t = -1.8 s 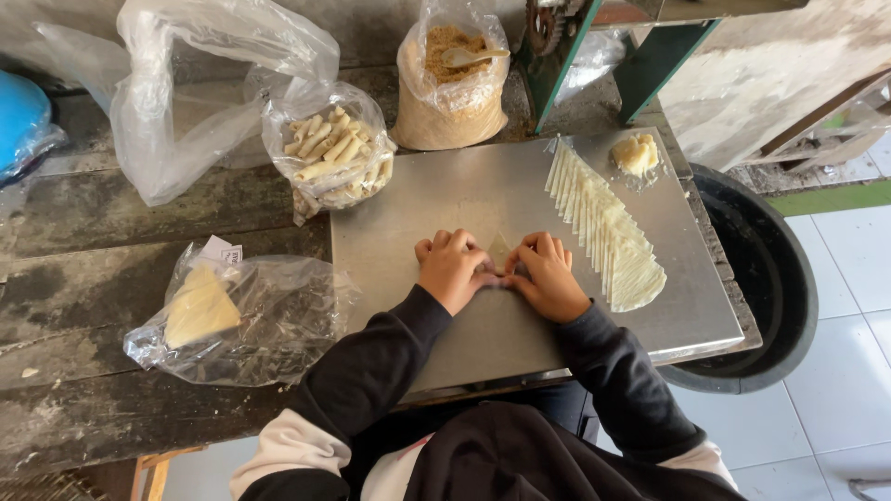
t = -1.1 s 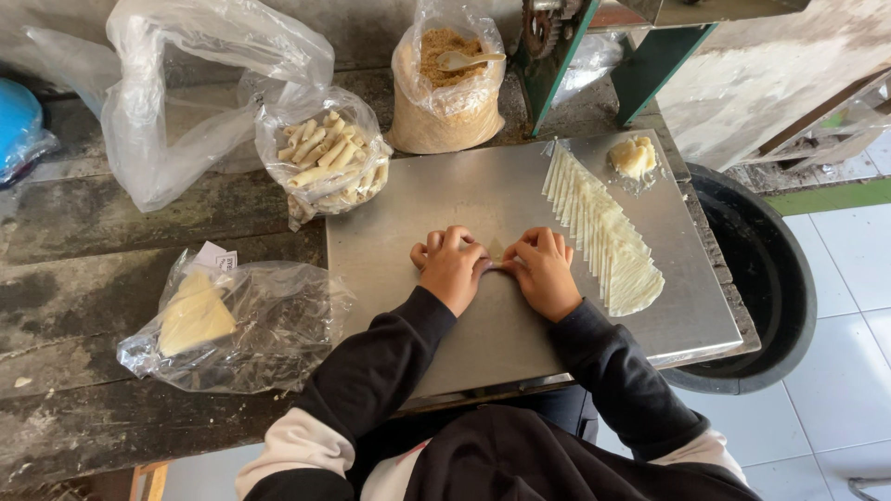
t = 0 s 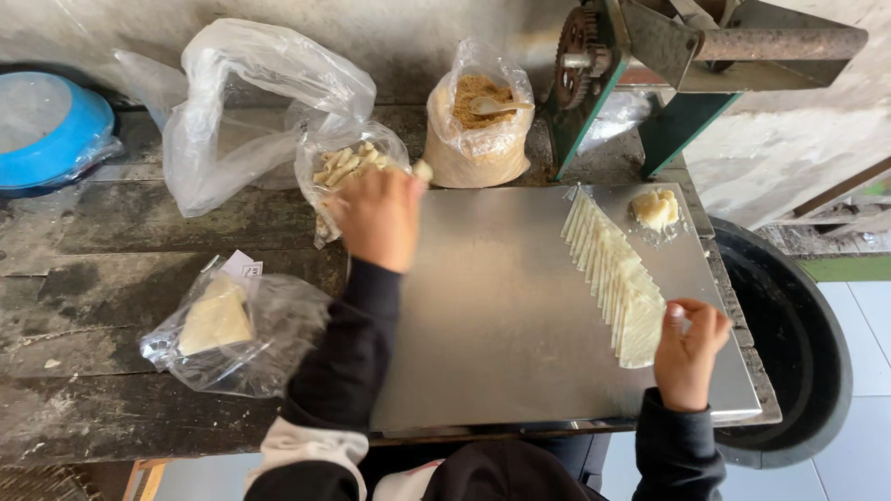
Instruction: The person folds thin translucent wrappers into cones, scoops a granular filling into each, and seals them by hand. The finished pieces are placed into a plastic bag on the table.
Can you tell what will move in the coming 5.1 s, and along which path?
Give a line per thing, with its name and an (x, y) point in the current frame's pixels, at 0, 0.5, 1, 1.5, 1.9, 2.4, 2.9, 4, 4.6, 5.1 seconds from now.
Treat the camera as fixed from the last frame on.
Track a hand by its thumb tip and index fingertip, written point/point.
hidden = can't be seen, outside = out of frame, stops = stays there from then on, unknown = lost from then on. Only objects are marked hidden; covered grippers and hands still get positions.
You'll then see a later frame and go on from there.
small plastic spoon: (496, 106) (496, 106) (496, 106) (496, 106) (496, 106) (496, 106) (496, 106) (496, 106) (484, 97) (467, 79)
thin translucent wrapper: (640, 338) (640, 338) (652, 330) (635, 213) (494, 269) stops
left hand: (422, 185)/(402, 188) (560, 302)/(565, 294) (628, 348)/(628, 337) (611, 359)/(618, 340) (456, 272)/(453, 266) (481, 282)/(477, 273) (479, 284)/(483, 269) (480, 284)/(469, 279) (479, 279)/(470, 269) (478, 280)/(472, 267)
right hand: (669, 308)/(671, 310) (657, 361)/(659, 347) (656, 346)/(656, 339) (636, 199)/(636, 194) (492, 299)/(486, 285) (516, 237)/(510, 227) (498, 258)/(499, 255) (525, 281)/(533, 276) (505, 86)/(525, 80) (476, 71)/(475, 71)

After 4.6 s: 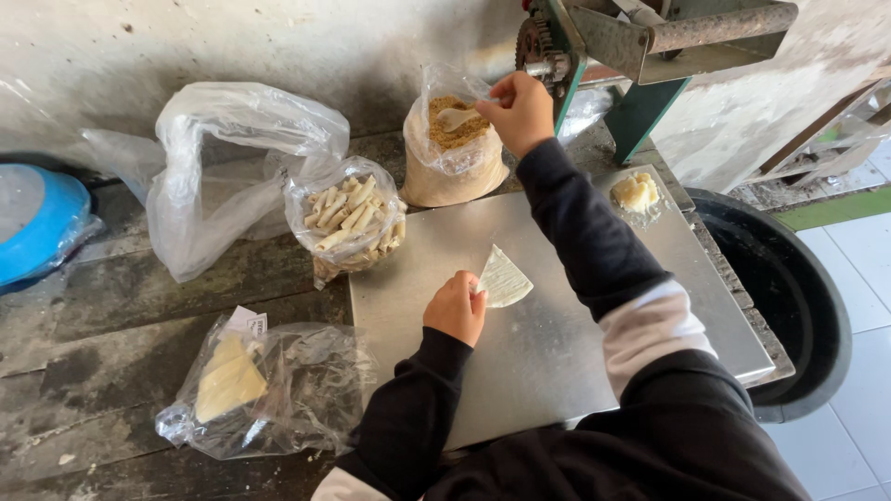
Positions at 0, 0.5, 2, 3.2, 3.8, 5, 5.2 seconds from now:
small plastic spoon: (461, 117) (444, 103) (505, 149) (519, 292) (528, 202) (469, 131) (469, 131)
left hand: (483, 293)/(473, 285) (482, 294)/(474, 282) (481, 298)/(474, 287) (483, 297)/(474, 286) (486, 295)/(478, 285) (498, 312)/(494, 300) (496, 309)/(495, 299)
right hand: (479, 102)/(497, 93) (449, 93)/(448, 93) (558, 137)/(543, 140) (570, 285)/(563, 284) (584, 202)/(569, 200) (533, 288)/(538, 281) (533, 290)/(536, 284)

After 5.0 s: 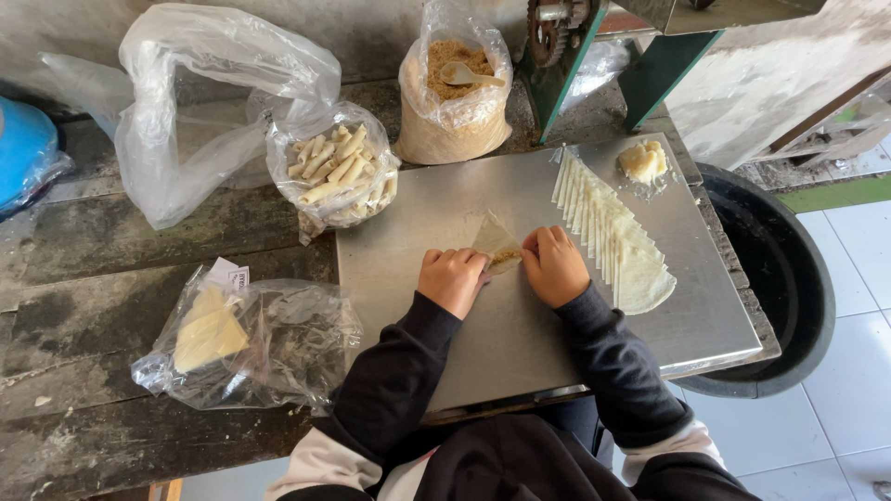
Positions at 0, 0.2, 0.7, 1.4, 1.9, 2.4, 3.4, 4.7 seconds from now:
thin translucent wrapper: (497, 245) (497, 243) (490, 241) (487, 230) (487, 238) (486, 235) (492, 243) hidden
left hand: (488, 275)/(485, 262) (486, 271)/(486, 261) (485, 270)/(483, 266) (487, 252)/(476, 250) (487, 255)/(477, 250) (486, 248)/(475, 243) (484, 252)/(478, 249) (328, 121)/(307, 117)
right hand: (526, 251)/(531, 244) (525, 254)/(529, 248) (505, 262)/(502, 244) (493, 247)/(493, 244) (497, 255)/(501, 248) (497, 244)/(503, 239) (503, 243)/(506, 238) (657, 279)/(660, 268)

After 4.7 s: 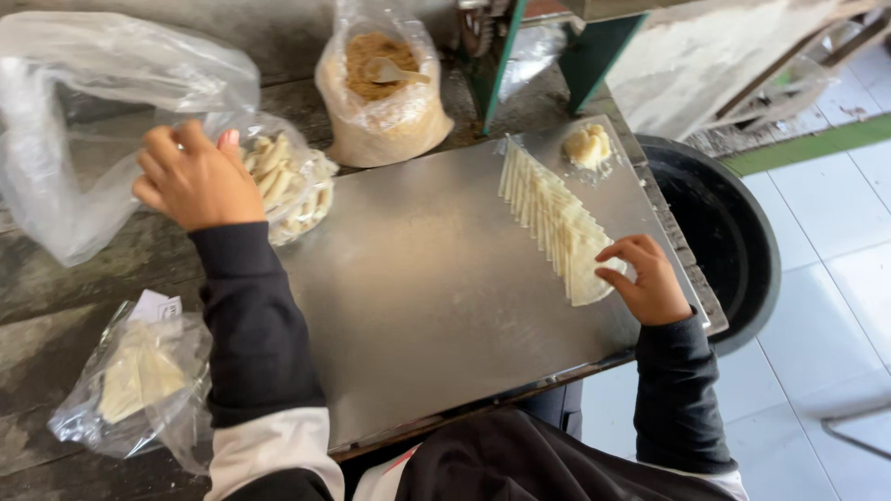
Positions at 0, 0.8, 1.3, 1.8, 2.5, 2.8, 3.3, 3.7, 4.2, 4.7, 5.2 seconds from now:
small plastic spoon: (398, 74) (398, 74) (398, 74) (398, 74) (398, 74) (374, 55) (380, 57) (395, 59) (398, 50) (405, 51) (462, 183)
thin translucent wrapper: (592, 278) (590, 267) (592, 229) (476, 160) (442, 240) stops
left hand: (235, 131)/(208, 128) (566, 285)/(567, 281) (572, 305)/(577, 286) (475, 262)/(481, 250) (426, 251)/(416, 249) (426, 251)/(422, 244) (422, 250)/(415, 233) (417, 252)/(406, 233) (415, 255)/(407, 237) stops
right hand: (602, 270)/(604, 258) (592, 296)/(593, 286) (601, 206)/(596, 201) (491, 173)/(486, 166) (433, 100)/(455, 72) (388, 42)/(397, 36) (379, 26)/(383, 27) (417, 23)/(410, 33) (426, 15)/(418, 25) (442, 20)/(430, 29) (508, 156)/(496, 162)

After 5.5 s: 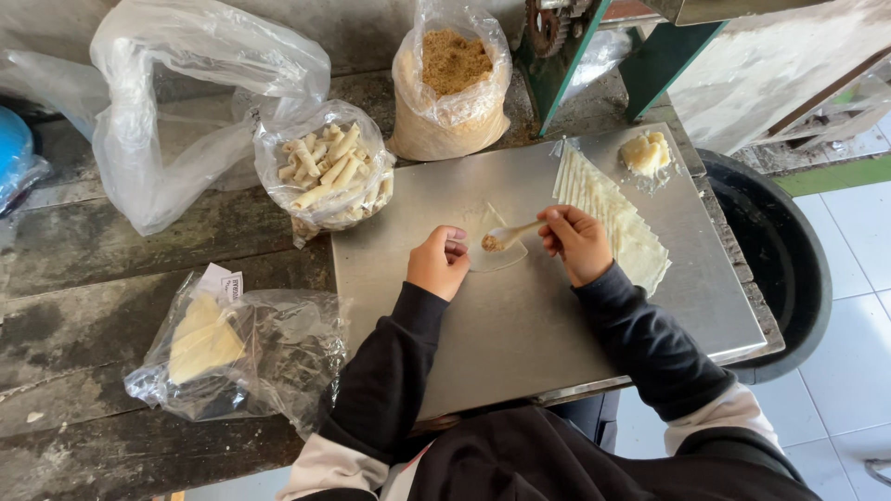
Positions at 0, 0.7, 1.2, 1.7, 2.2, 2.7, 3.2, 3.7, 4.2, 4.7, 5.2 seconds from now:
small plastic spoon: (510, 235) (503, 238) (507, 240) (538, 241) (521, 105) (448, 64) stops
thin translucent wrapper: (496, 244) (494, 241) (494, 242) (494, 243) (494, 242) (496, 239) (493, 238) (487, 231) (486, 232) (483, 223) (481, 223)
left hand: (463, 253)/(460, 235) (467, 252)/(461, 233) (469, 251)/(461, 233) (469, 248)/(463, 233) (464, 251)/(465, 232) (480, 250)/(471, 230) (480, 251)/(471, 231) (478, 250)/(472, 230) (477, 259)/(480, 243) (481, 245)/(473, 243) (480, 245)/(469, 243)
right hand: (554, 213)/(541, 218) (545, 227)/(536, 230) (558, 236)/(549, 239) (570, 241)/(563, 242) (581, 111)/(563, 105) (517, 208)/(525, 197) (519, 248)/(524, 243) (502, 253)/(494, 242) (498, 259)/(491, 248) (493, 245)/(489, 240) (491, 239)/(493, 233)

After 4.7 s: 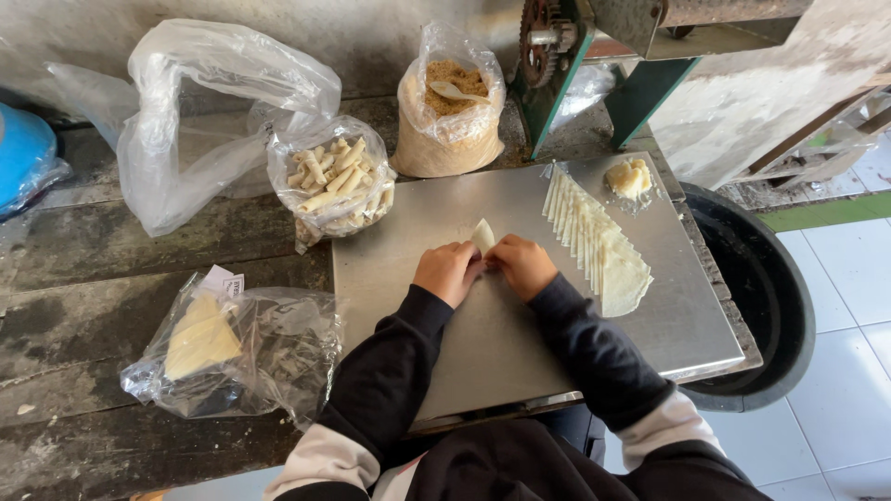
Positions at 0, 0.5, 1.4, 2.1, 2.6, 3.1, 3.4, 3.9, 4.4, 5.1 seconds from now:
left hand: (481, 261)/(473, 259) (480, 261)/(470, 259) (477, 251)/(466, 250) (478, 256)/(471, 254) (475, 256)/(467, 250) (470, 256)/(480, 242) (481, 239)/(478, 233) (339, 157)/(330, 160) (356, 154)/(343, 120) (603, 307)/(606, 301)
right hand: (492, 262)/(488, 257) (490, 256)/(492, 251) (487, 249)/(498, 244) (492, 252)/(497, 246) (492, 255)/(495, 246) (497, 248)/(486, 226) (521, 238)/(504, 197) (529, 223)/(522, 189) (595, 244)/(599, 222) (621, 316)/(622, 305)

